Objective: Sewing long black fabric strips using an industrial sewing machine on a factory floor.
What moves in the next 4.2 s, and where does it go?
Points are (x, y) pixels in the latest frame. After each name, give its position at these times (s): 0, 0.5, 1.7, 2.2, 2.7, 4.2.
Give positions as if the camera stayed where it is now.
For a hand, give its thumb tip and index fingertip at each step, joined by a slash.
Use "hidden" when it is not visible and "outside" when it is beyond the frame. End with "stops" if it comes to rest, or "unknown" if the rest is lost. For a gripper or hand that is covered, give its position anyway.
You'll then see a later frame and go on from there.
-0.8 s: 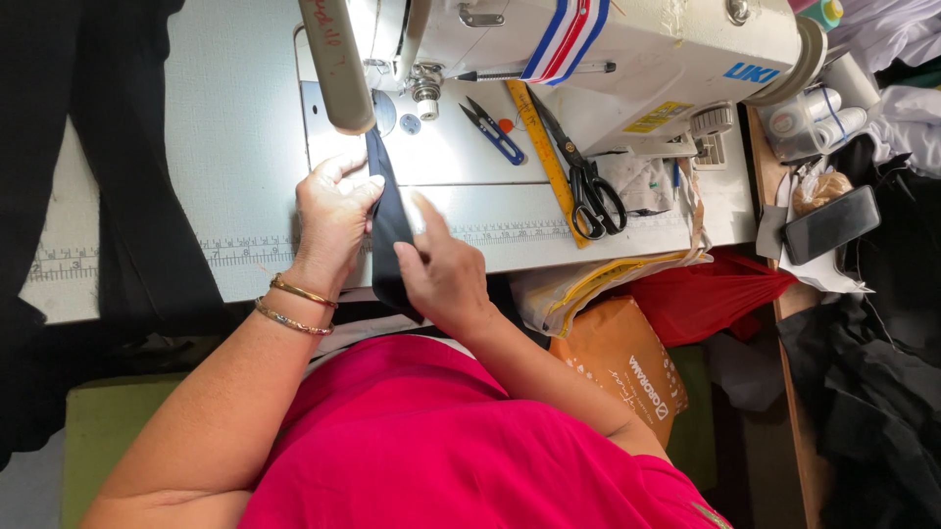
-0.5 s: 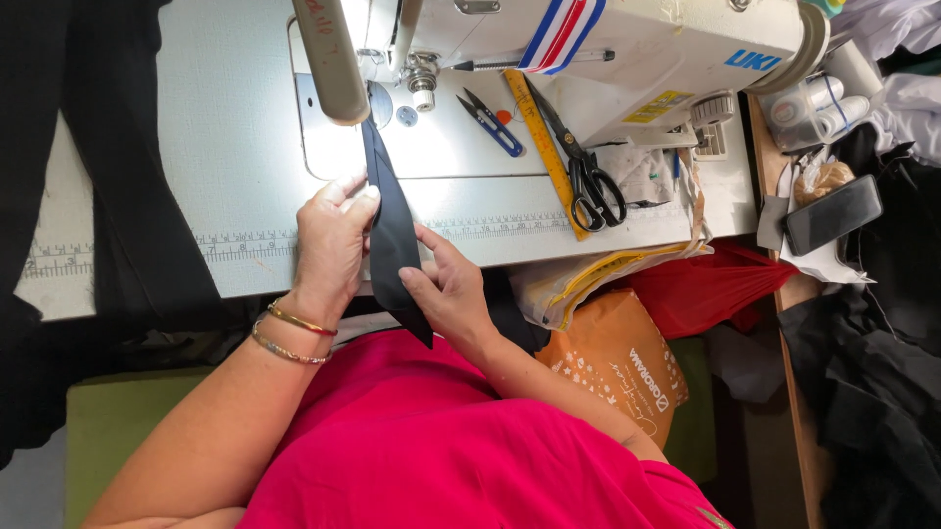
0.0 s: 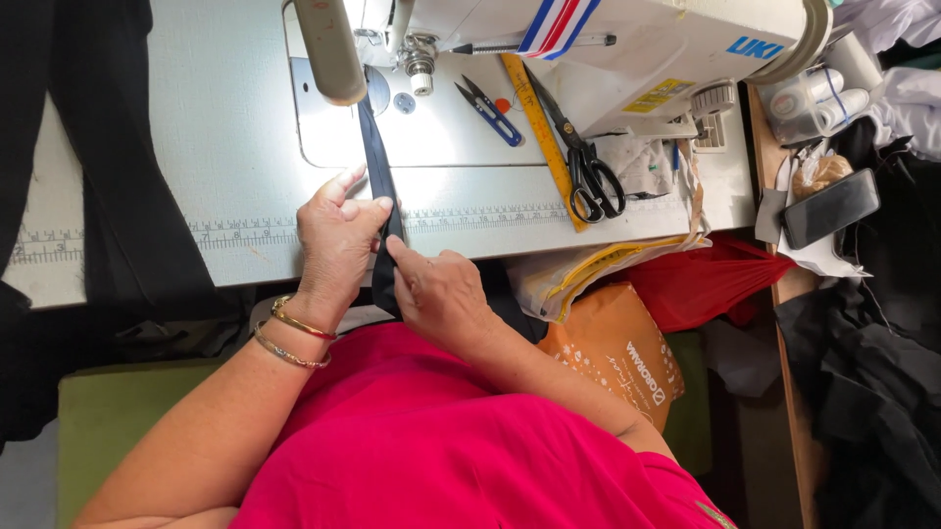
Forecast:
narrow black fabric strip: (385, 198) (372, 231) (388, 232) (382, 226) (394, 265) (388, 225)
left hand: (383, 203)/(362, 168) (379, 207)/(367, 199) (357, 187)/(357, 195) (370, 172)/(366, 170) (359, 198)/(366, 190) (359, 153)/(350, 158)
right hand: (397, 269)/(386, 240) (380, 190)/(354, 170) (385, 201)/(385, 165) (382, 203)/(383, 151) (378, 194)/(377, 201) (372, 149)/(379, 156)

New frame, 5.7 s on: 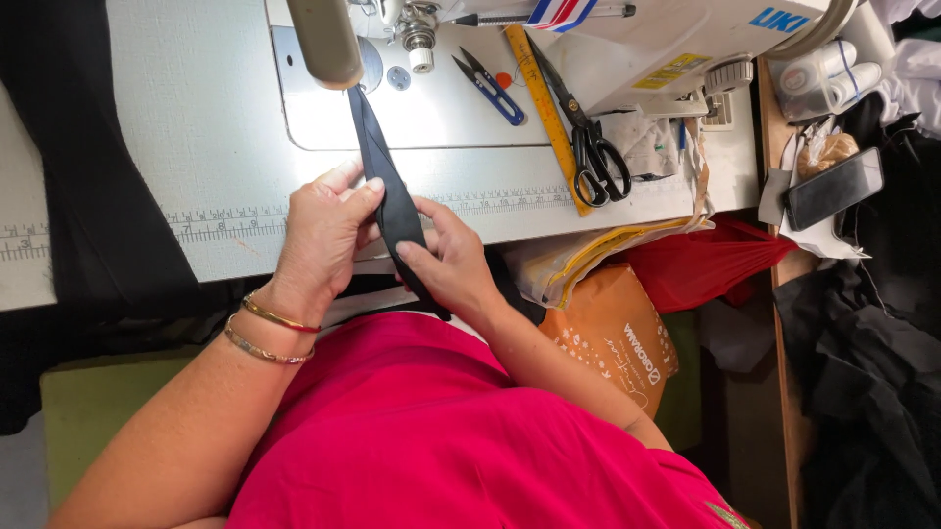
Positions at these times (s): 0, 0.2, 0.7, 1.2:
left hand: (385, 182)/(367, 153) (391, 198)/(375, 166) (391, 210)/(362, 168) (384, 224)/(385, 165)
right hand: (401, 250)/(404, 200) (412, 263)/(412, 213) (397, 271)/(387, 251) (376, 207)/(374, 209)

